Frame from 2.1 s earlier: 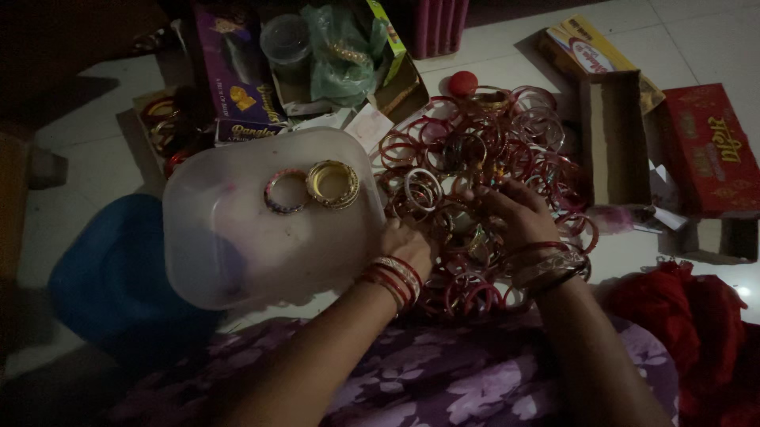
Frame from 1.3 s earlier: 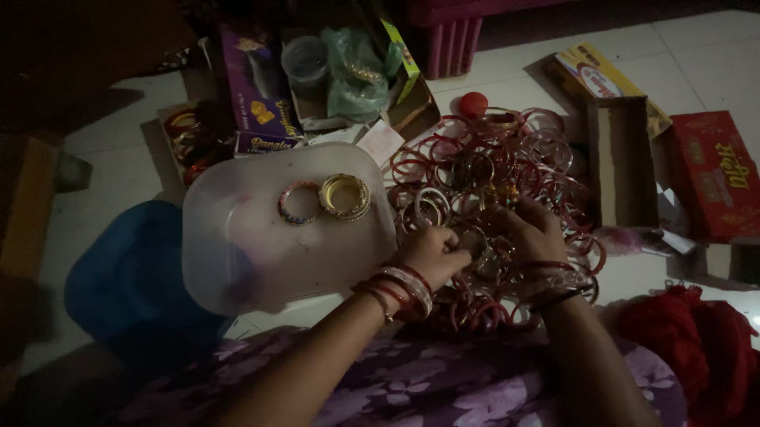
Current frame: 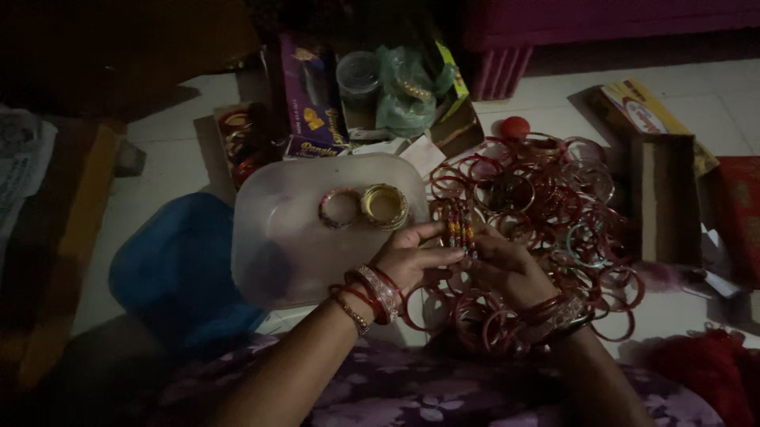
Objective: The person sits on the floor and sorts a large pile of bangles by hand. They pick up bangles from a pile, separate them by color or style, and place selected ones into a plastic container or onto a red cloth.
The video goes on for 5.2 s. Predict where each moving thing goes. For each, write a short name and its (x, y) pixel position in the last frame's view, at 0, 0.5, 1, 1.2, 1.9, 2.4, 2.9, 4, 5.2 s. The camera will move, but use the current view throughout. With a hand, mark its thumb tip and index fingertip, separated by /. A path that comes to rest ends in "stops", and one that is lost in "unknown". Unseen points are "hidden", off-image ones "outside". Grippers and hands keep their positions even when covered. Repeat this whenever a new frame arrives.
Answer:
stack of multicolored bangles: (460, 228) (379, 200) (330, 204) (333, 201) (340, 198) (341, 204) stops
orange and gold patterned bangle: hidden hidden hidden hidden hidden hidden hidden (482, 264) (511, 226)
left hand: (457, 251)/(466, 235) (387, 221)/(386, 218) (335, 229)/(334, 230) (327, 218)/(333, 224) (336, 226)/(342, 218) (429, 238)/(427, 201) (458, 258)/(465, 229) (432, 278)/(453, 272) (428, 288)/(440, 282)
right hand: (469, 265)/(458, 243) (411, 246)/(413, 220) (414, 248)/(411, 227) (417, 246)/(414, 227) (417, 241)/(414, 223) (455, 241)/(453, 213) (571, 240)/(561, 218) (465, 290)/(470, 266) (487, 244)/(489, 250)

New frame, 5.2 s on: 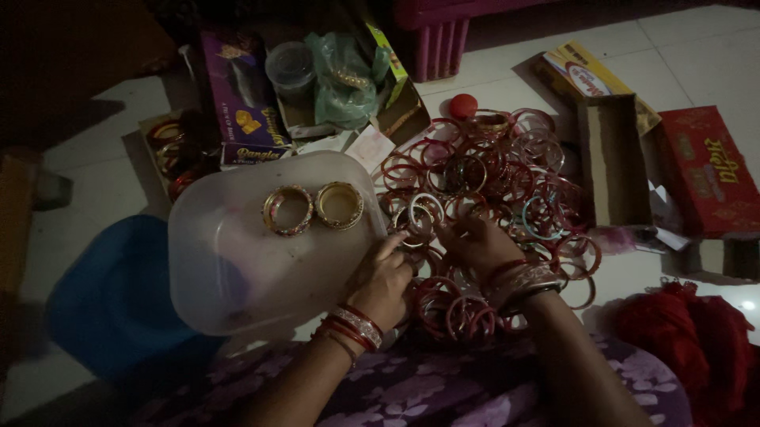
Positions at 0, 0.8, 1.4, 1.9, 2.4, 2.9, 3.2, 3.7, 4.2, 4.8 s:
orange and gold patterned bangle: (465, 213) (420, 234) (482, 185) (469, 239) (451, 271) (454, 242) (435, 234) (453, 230) (502, 233) hidden
left hand: (390, 289)/(402, 281) (385, 293)/(396, 293) (402, 290)/(408, 281) (400, 304)/(404, 299) (422, 334)/(425, 302) (415, 299)/(419, 277) (432, 316)/(415, 271) (431, 307)/(428, 249) (395, 301)/(402, 286) (417, 311)/(432, 272)
right hand: (444, 235)/(447, 241) (412, 259)/(409, 249) (487, 200)/(479, 190) (461, 278)/(458, 262) (440, 303)/(431, 265) (448, 277)/(443, 236) (429, 284)/(420, 231) (457, 273)/(441, 223) (467, 262)/(483, 232) (548, 257)/(554, 252)

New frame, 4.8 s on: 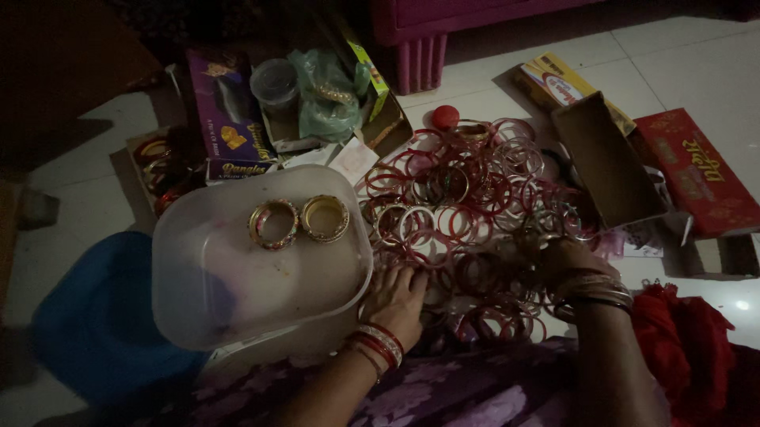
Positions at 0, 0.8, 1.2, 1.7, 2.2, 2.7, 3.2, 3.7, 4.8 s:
orange and gold patterned bangle: hidden hidden (451, 185) (473, 199) (524, 204) hidden hidden hidden hidden
pile of red bangles: (475, 229) (486, 230) (490, 226) (489, 223) (490, 225) (480, 227) (482, 227) stops
open brown cardboard box: (608, 161) (619, 161) stops
left hand: (407, 316)/(421, 277) (428, 316)/(433, 310) (428, 274)/(422, 229) (425, 275)/(421, 232) (433, 273)/(435, 249) (406, 356)/(409, 330) (404, 321)/(412, 306) (413, 321)/(412, 301) (419, 288)/(430, 253)
right hand: (534, 259)/(540, 254) (482, 246)/(481, 237) (442, 217)/(434, 202) (457, 229)/(460, 203) (506, 218)/(512, 211) (503, 264)/(504, 261) (513, 300)/(503, 271) (537, 233)/(558, 234) (494, 218)/(500, 203)

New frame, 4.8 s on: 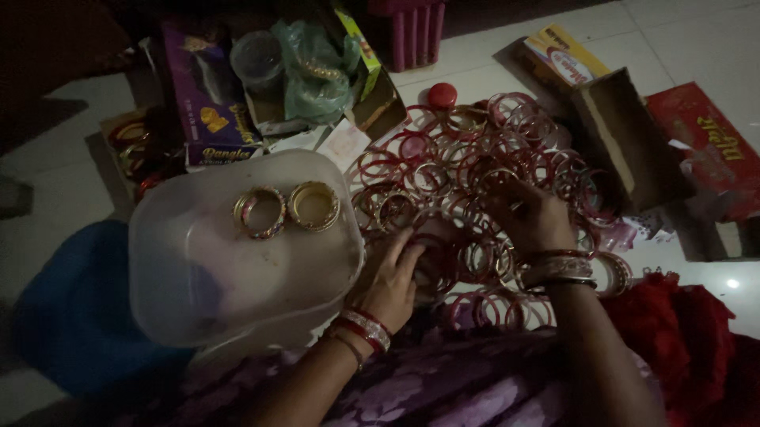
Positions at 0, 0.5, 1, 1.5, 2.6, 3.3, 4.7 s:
orange and gold patterned bangle: hidden (463, 218) (455, 214) (458, 211) (389, 208) (312, 262) (214, 229)
left hand: (411, 278)/(422, 243) (413, 305)/(417, 249) (417, 301)/(418, 265) (420, 302)/(419, 266) (393, 224)/(370, 197) (292, 258)/(294, 249) (340, 230)/(335, 190)
right hand: (489, 206)/(496, 189) (450, 229)/(448, 216) (451, 223)/(449, 207) (460, 218)/(452, 204) (416, 226)/(404, 204) (330, 279)/(309, 264) (355, 239)/(358, 199)

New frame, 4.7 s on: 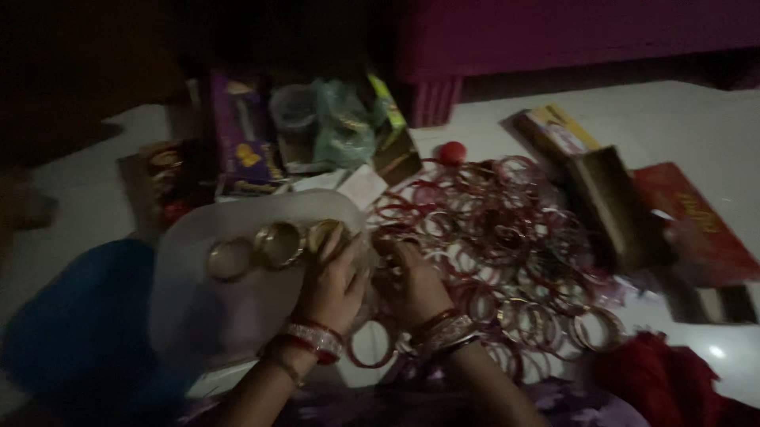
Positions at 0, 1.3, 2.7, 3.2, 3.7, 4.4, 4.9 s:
pile of red bangles: (487, 263) (486, 265) (486, 266) (492, 261) (492, 255) (495, 247) (495, 248)
left hand: (364, 268)/(362, 231) (417, 372)/(427, 318) (415, 348)/(429, 319) (451, 339)/(448, 312) (466, 303)/(469, 270) (461, 304)/(464, 258) (468, 296)/(461, 256)
right hand: (379, 277)/(384, 241) (563, 326)/(552, 313) (507, 323)/(499, 297) (505, 234)/(532, 197) (510, 274)/(504, 265) (501, 252)/(503, 239) (529, 240)/(535, 235)

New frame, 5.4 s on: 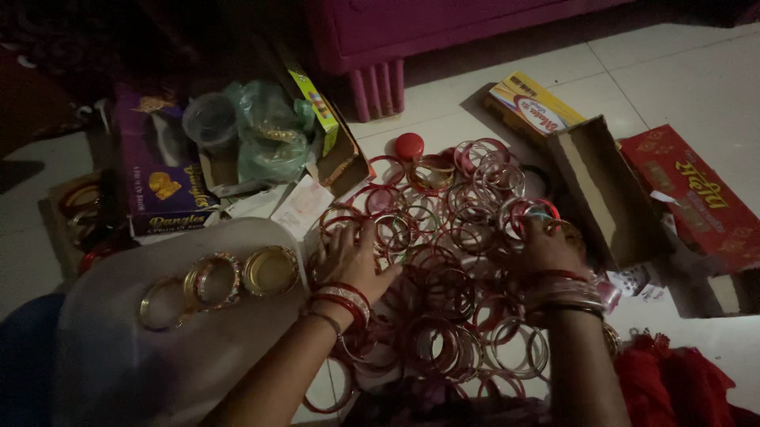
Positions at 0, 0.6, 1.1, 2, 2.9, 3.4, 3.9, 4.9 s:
thin gold patterned bangle: hidden hidden hidden hidden (518, 228) (283, 320) (127, 312) (153, 294)
pile of red bangles: (449, 266) (447, 263) (450, 261) (444, 265) (438, 277) (445, 276) stops
left hand: (398, 269)/(369, 220) (395, 269)/(381, 234) (394, 270)/(390, 237) (416, 314)/(414, 285) (391, 325)/(385, 290) (260, 325)/(256, 297) (138, 330)/(131, 314) (203, 289)/(225, 285)
right hand: (501, 256)/(523, 219) (421, 288)/(431, 253) (435, 290)/(432, 248) (530, 219)/(568, 207) (505, 233)/(506, 220) (299, 352)/(285, 331) (159, 340)/(149, 341) (156, 351)/(154, 333)

